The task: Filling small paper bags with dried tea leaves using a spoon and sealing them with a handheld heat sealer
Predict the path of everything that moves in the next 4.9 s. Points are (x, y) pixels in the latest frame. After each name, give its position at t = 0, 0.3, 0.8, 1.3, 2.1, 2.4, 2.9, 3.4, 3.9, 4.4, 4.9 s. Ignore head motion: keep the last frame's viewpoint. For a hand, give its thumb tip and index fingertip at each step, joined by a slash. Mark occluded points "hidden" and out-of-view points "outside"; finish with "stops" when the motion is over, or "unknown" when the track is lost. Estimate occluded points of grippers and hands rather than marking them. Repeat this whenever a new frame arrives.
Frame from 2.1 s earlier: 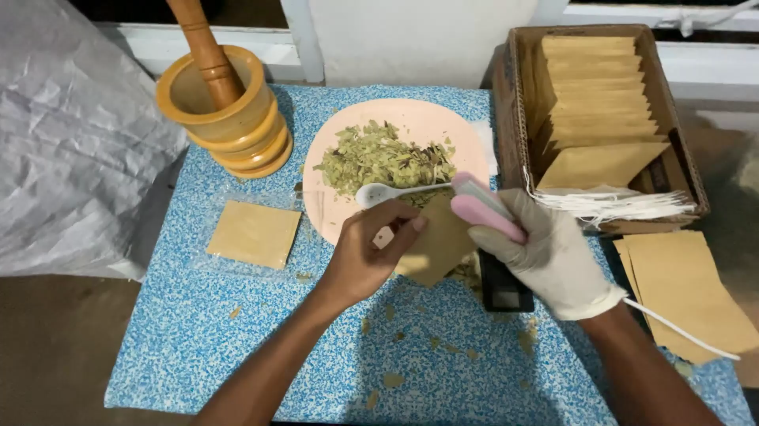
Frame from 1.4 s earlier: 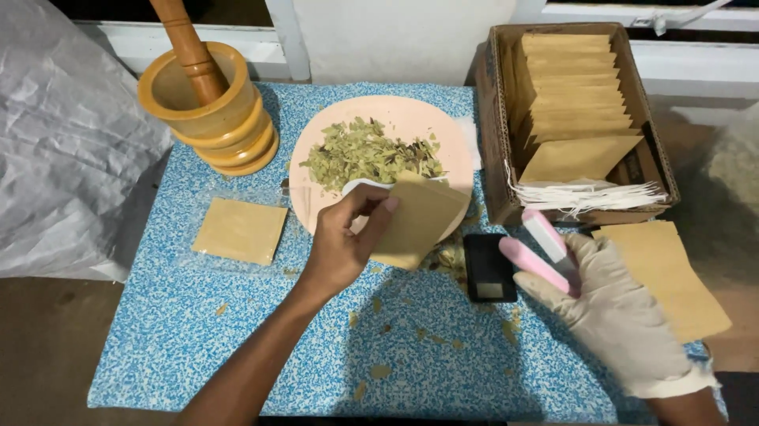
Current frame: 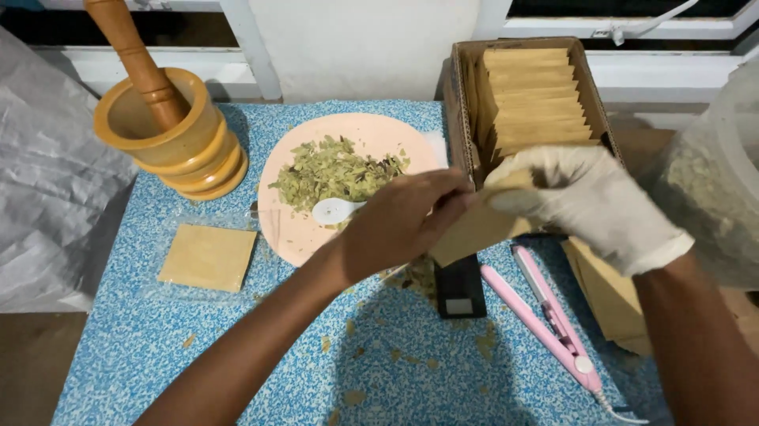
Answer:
brown paper pouch: (484, 221) (509, 78) (511, 62) (513, 49) (483, 77) (486, 105) (490, 106) hidden hidden hidden hidden
stack of brown paper pouches: (612, 296) (612, 296) (612, 296) (612, 296) (612, 296) (612, 296) (612, 296) (612, 296) (619, 282) (629, 292) (670, 287)
left hand: (468, 201)/(469, 211) (493, 88)/(496, 91) (545, 28)/(555, 17) (483, 79)/(476, 55) (493, 71)/(493, 46) (490, 85)/(485, 59) (495, 81)/(485, 55) (587, 161)/(577, 187) (607, 290)/(593, 267) (609, 289)/(597, 268) (637, 275)/(616, 223)
right hand: (494, 197)/(487, 189) (519, 158)/(538, 77) (516, 107)/(532, 80) (518, 83)/(522, 69) (486, 107)/(488, 78) (495, 116)/(490, 92) (493, 117)/(491, 96) (628, 174)/(633, 168) (619, 279)/(659, 263) (615, 277)/(644, 278) (658, 266)/(658, 264)

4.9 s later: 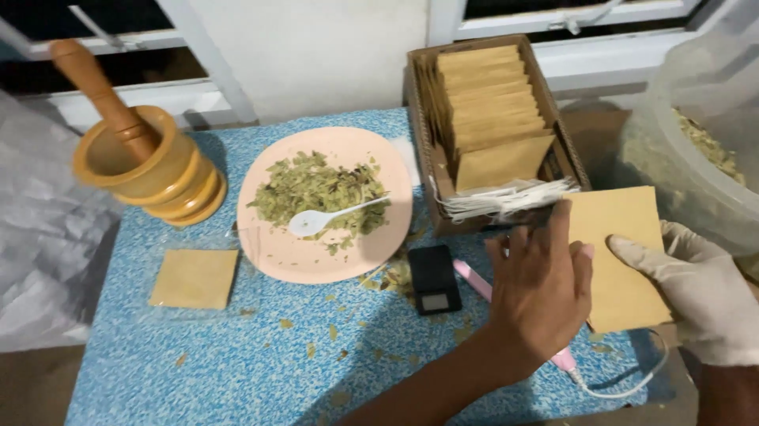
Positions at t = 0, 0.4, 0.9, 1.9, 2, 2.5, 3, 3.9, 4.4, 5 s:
stack of brown paper pouches: (619, 258) (415, 251) (195, 246) (170, 245) (182, 252) (205, 280) (206, 279) (180, 280) stops
left hand: (588, 250)/(567, 203) (382, 224)/(376, 184) (146, 227)/(70, 205) (171, 219)/(98, 206) (170, 221)/(109, 205) (181, 238)/(146, 230) (186, 239)/(152, 230) (251, 231)/(246, 217) (447, 202)/(446, 197) (461, 194)/(457, 204)
right hand: (617, 240)/(619, 238) (430, 229)/(431, 211) (219, 232)/(228, 219) (157, 247)/(198, 218) (170, 247)/(204, 217) (196, 263)/(198, 240) (215, 263)/(221, 253) (266, 318)/(271, 288) (476, 187)/(478, 194) (482, 189)/(485, 201)

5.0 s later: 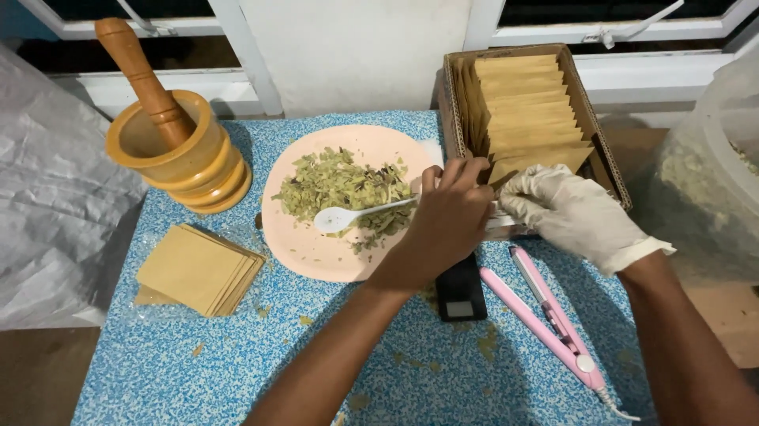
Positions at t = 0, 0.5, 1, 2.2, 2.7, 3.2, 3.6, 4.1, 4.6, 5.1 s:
white tea bag: hidden (506, 195) (508, 174) (376, 261) (375, 258) (379, 261) (384, 256) (396, 259) (385, 251) (391, 256)
left hand: (481, 202)/(476, 212) (490, 184)/(480, 197) (503, 175)/(498, 170) (375, 250)/(371, 252) (369, 241)/(375, 245) (363, 240)/(371, 239) (363, 243)/(376, 238) (374, 256)/(386, 251) (376, 248)/(370, 218) (379, 252)/(380, 242)
right hand: (505, 199)/(506, 211) (513, 202)/(503, 191) (534, 169)/(526, 167) (361, 243)/(359, 238) (380, 249)/(365, 245) (375, 251)/(375, 235) (380, 247)/(387, 232) (377, 231)/(385, 225) (385, 237)/(380, 233) (378, 243)/(381, 238)

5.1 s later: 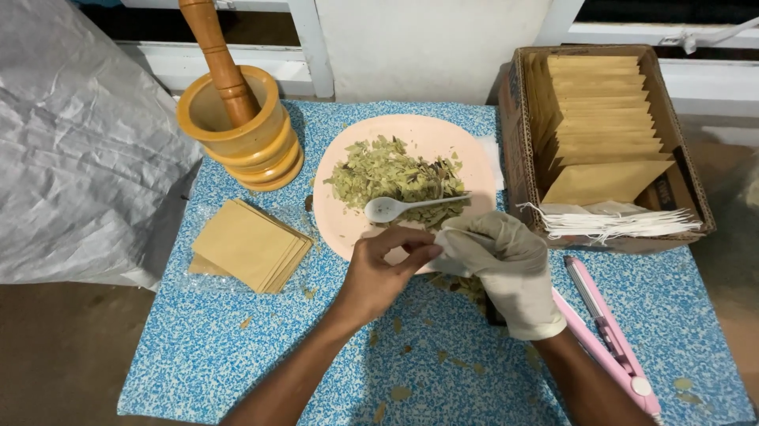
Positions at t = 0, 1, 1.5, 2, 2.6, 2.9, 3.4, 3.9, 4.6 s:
pink handheld heat sealer: (599, 334) (599, 334) (599, 334) (599, 334) (599, 334) (599, 322) (598, 325) (578, 287) (515, 253)
white tea bag: (451, 253) (445, 252) (444, 258) (443, 252) (449, 238) (450, 238) (452, 241) (451, 241) (465, 258)
left hand: (437, 248)/(438, 238) (452, 262)/(434, 205) (438, 249)/(438, 241) (433, 246)/(434, 237) (427, 246)/(427, 233) (429, 247)/(429, 233) (431, 248)/(432, 236) (428, 248)/(429, 236) (441, 266)/(441, 259)
right hand: (441, 239)/(443, 234) (419, 246)/(424, 237) (427, 247)/(430, 231) (434, 244)/(433, 232) (550, 287)/(573, 244) (559, 328)/(610, 282) (575, 334)/(602, 296) (531, 298)/(540, 219) (477, 288)/(487, 232)

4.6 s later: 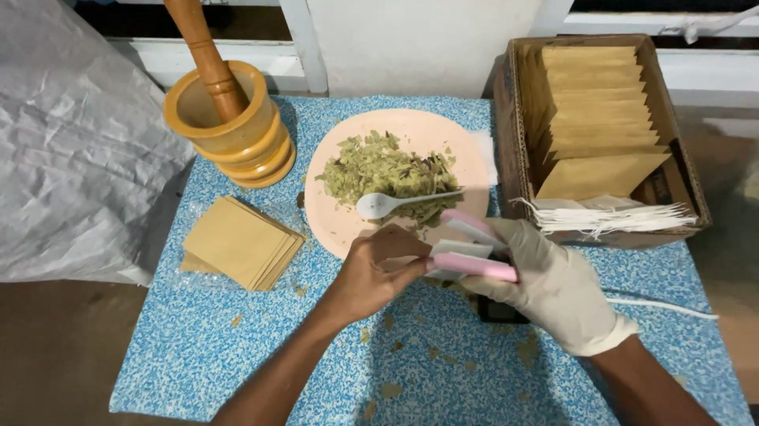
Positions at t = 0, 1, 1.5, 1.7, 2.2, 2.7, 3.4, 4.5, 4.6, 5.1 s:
pink handheld heat sealer: (486, 252) (470, 265) (474, 264) (477, 265) (478, 265) (481, 265) (499, 238) (495, 248) (492, 248) (487, 254)
white tea bag: (457, 254) (454, 257) (453, 267) (453, 269) (449, 276) (448, 277) (455, 254) (456, 265) stops
left hand: (431, 263)/(432, 256) (429, 267)/(435, 254) (432, 271)/(432, 263) (431, 273)/(432, 265) (432, 273)/(431, 265) (433, 272)/(434, 263) (450, 239)/(455, 238) (446, 250)/(453, 241) stops
right hand: (467, 286)/(478, 228) (467, 279)/(457, 229) (457, 288)/(449, 258) (463, 291)/(476, 261) (461, 291)/(472, 266) (457, 290)/(464, 267) (463, 254)/(484, 240) (473, 265)/(491, 249) (478, 265)/(496, 252) (460, 258)/(483, 245)

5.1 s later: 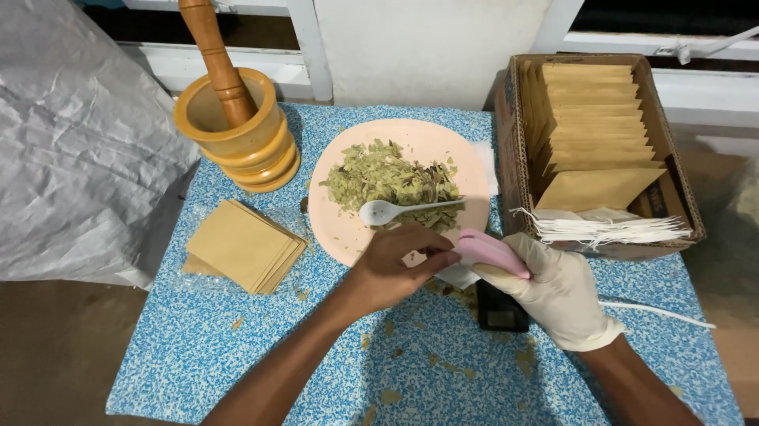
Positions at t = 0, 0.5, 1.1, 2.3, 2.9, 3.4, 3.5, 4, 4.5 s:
right hand: (463, 264)/(485, 252) (480, 272)/(494, 261) (479, 273)/(498, 261) (482, 270)/(501, 264) (478, 271)/(499, 257) (485, 268)/(503, 255) (486, 274)/(506, 253) (479, 281)/(497, 263) (470, 274)/(493, 258)

